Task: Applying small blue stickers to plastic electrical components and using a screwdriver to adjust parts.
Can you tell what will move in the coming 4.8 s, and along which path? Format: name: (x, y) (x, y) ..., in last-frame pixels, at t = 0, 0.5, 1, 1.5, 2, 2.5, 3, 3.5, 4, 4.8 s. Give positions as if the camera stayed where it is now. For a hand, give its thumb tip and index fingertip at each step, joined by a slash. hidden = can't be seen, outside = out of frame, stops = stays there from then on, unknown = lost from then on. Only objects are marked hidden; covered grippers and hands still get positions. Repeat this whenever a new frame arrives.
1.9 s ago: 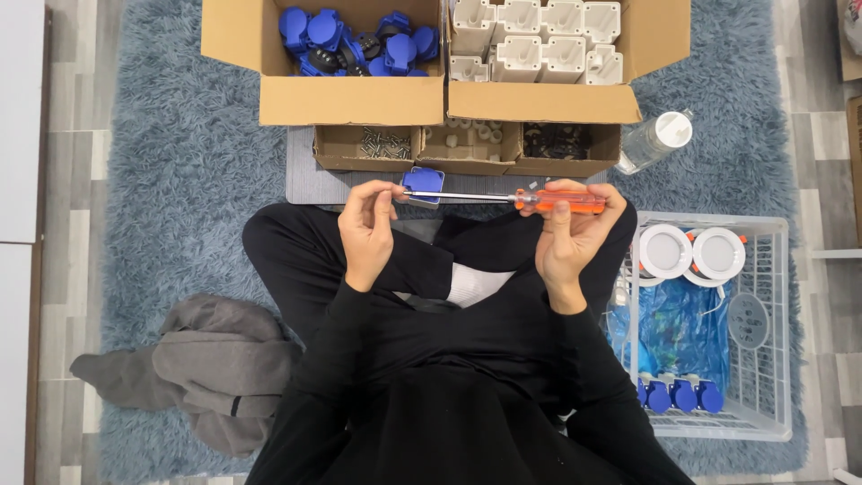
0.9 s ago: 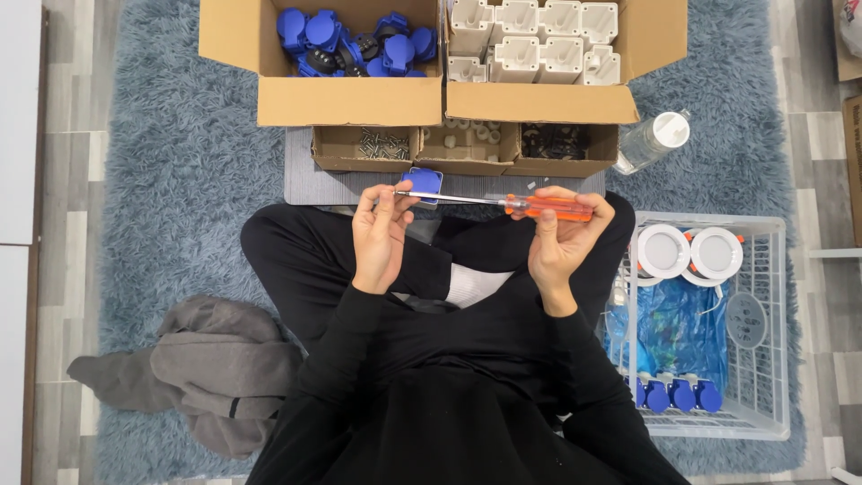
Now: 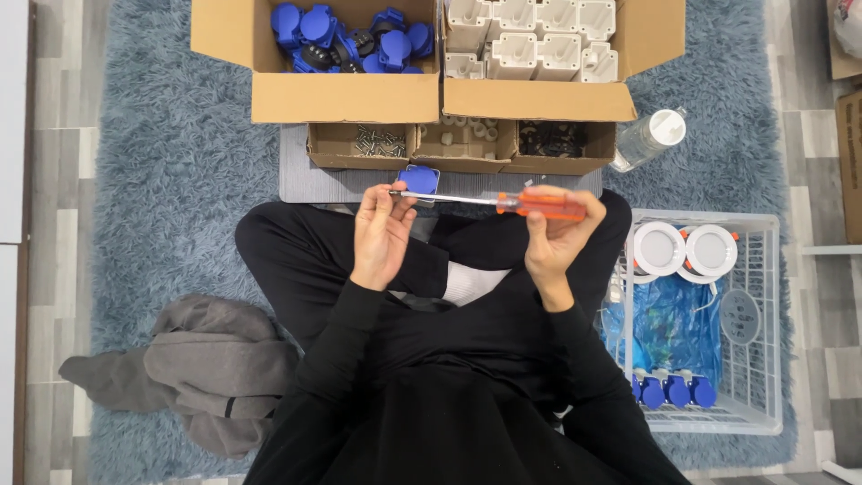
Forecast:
orange-handled screwdriver: (509, 202) (535, 144) (494, 126) (471, 120) (452, 115) (453, 120) (451, 115) (443, 124) (450, 120) (453, 124)
small metal screw: (396, 193) (421, 181) (435, 172) (433, 173) hidden hidden hidden hidden hidden hidden
left hand: (379, 191)/(387, 189) (423, 206)/(402, 165) (445, 204)/(412, 174) stops
right hand: (530, 211)/(568, 197) (553, 132)/(609, 89) (502, 114)/(527, 72) (469, 121)/(467, 69) (453, 127)/(442, 67) (434, 124)/(433, 65) (428, 123)/(428, 77) (451, 138)/(421, 72) (419, 108)/(435, 72) (421, 115)/(430, 77)

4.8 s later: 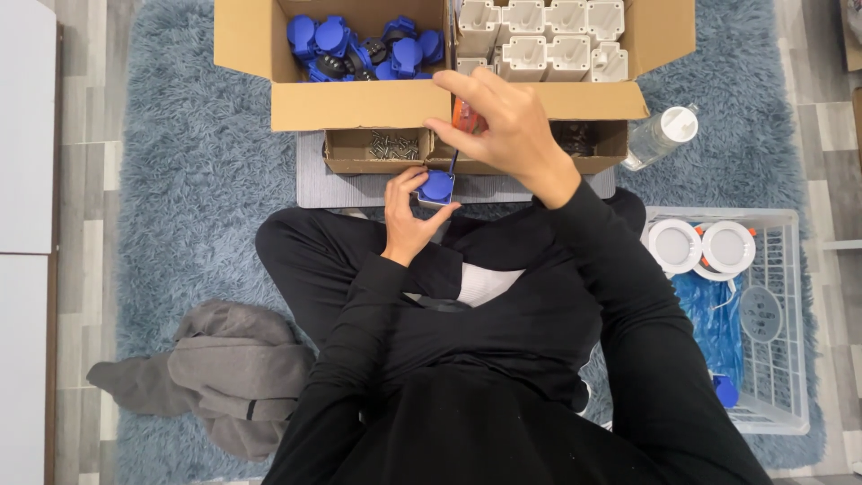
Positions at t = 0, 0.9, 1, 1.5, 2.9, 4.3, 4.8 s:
orange-handled screwdriver: (463, 121) (461, 121) (466, 130) (465, 123) (472, 120) (475, 131) (525, 165)
left hand: (457, 204)/(425, 176) (456, 203)/(424, 175) (456, 203)/(424, 175) (457, 203)/(424, 175) (455, 203)/(425, 175) (446, 209)/(435, 174) (407, 180)/(391, 160)
right hand: (432, 114)/(440, 75) (437, 110)/(446, 80) (432, 108)/(448, 77) (473, 136)/(446, 81) (458, 125)/(469, 67) (477, 141)/(503, 118) (556, 173)/(589, 157)

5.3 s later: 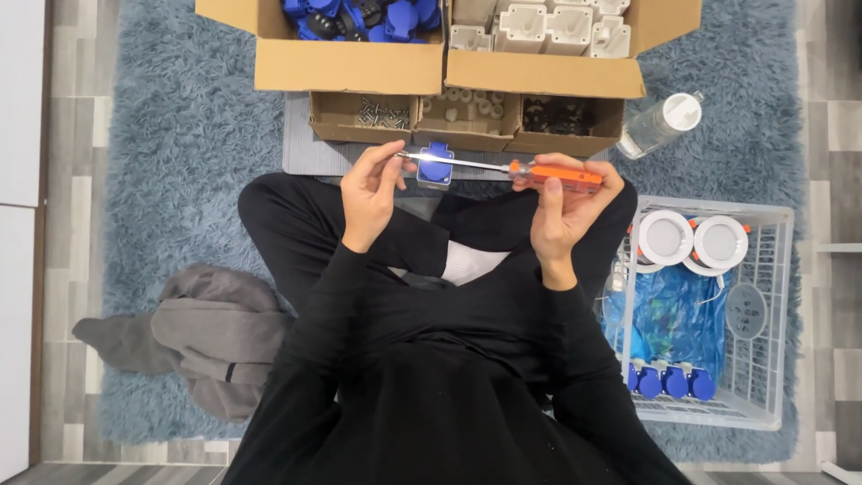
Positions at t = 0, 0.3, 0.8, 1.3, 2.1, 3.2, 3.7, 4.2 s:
orange-handled screwdriver: (521, 170) (521, 174) (518, 177) (513, 184) (459, 186) (358, 142) (363, 143) (390, 144)
small metal screw: (401, 154) (403, 162) (401, 173) (405, 188) hidden (414, 179) (417, 182) hidden
left hand: (398, 158)/(404, 141) (396, 160)/(401, 154) (400, 174)/(395, 170) (410, 191)/(402, 189) (452, 198)/(457, 169) (385, 151)/(326, 110) (389, 151)/(338, 111) (410, 165)/(386, 121)
right hand: (558, 177)/(593, 163) (556, 182)/(591, 167) (552, 184)/(587, 167) (541, 184)/(580, 162) (440, 199)/(470, 147) (433, 193)/(443, 166) stops

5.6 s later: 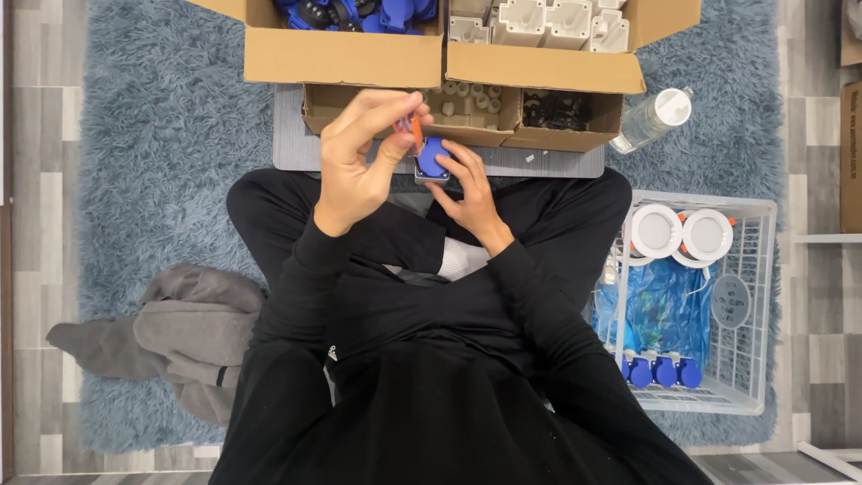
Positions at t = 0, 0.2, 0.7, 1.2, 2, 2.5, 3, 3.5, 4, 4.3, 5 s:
left hand: (419, 137)/(420, 100) (429, 146)/(426, 107) (411, 134)/(429, 102) (411, 132)/(428, 98) (419, 137)/(427, 98) (418, 135)/(428, 96) (425, 138)/(431, 98) (425, 138)/(436, 100) (424, 136)/(426, 95) (438, 149)/(430, 106) (428, 144)/(438, 103)

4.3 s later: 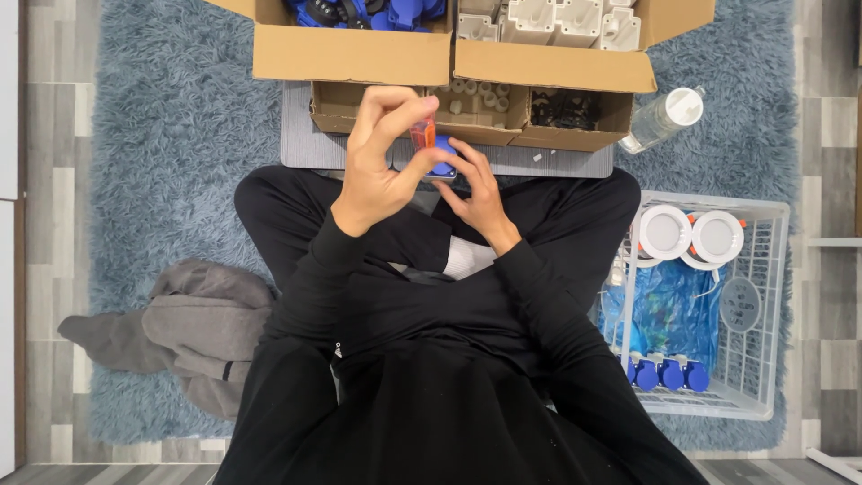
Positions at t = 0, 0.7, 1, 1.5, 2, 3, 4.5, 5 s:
orange-handled screwdriver: (424, 135) (433, 136) (426, 139) (424, 140) (432, 140) (389, 125) (315, 134) (364, 184)
small metal screw: hidden hidden hidden hidden hidden hidden (400, 106) (460, 179)
left hand: (443, 148)/(435, 104) (433, 142)/(443, 101) (445, 150)/(438, 112) (443, 150)/(438, 113) (450, 153)/(447, 114) (410, 147)/(378, 87) (324, 135)/(234, 134) (373, 193)/(273, 166)
right hand: (435, 183)/(445, 154) (434, 181)/(445, 154) (436, 184)/(446, 154) (435, 184)/(446, 155) (435, 185)/(447, 155) (435, 186)/(445, 158) (432, 186)/(443, 156) (460, 185)/(464, 160)

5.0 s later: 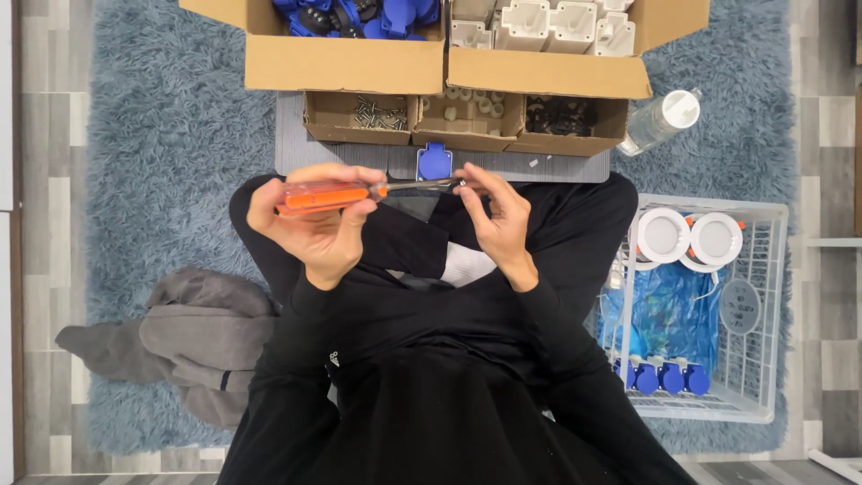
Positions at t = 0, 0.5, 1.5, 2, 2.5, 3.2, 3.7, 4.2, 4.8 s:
orange-handled screwdriver: (364, 193) (366, 199) (365, 191) (364, 180) (312, 161) (318, 133) (344, 118) (377, 109) (394, 97)
small metal screw: (461, 182) (464, 188) (471, 190) (474, 192) (430, 173) (407, 159) (412, 164) hidden hidden
left hand: (373, 201)/(270, 177) (375, 206)/(274, 178) (367, 197)/(264, 167) (362, 182)/(256, 155) (314, 159)/(192, 137) (336, 139)/(237, 99) (370, 131)/(297, 84) (403, 127)/(351, 70) (410, 94)/(398, 59)
right hand: (461, 188)/(465, 162) (471, 189)/(471, 175) (475, 193)/(483, 178) (476, 194)/(486, 193) (447, 185)/(457, 159) (422, 192)/(427, 188) (428, 190)/(437, 199) stops

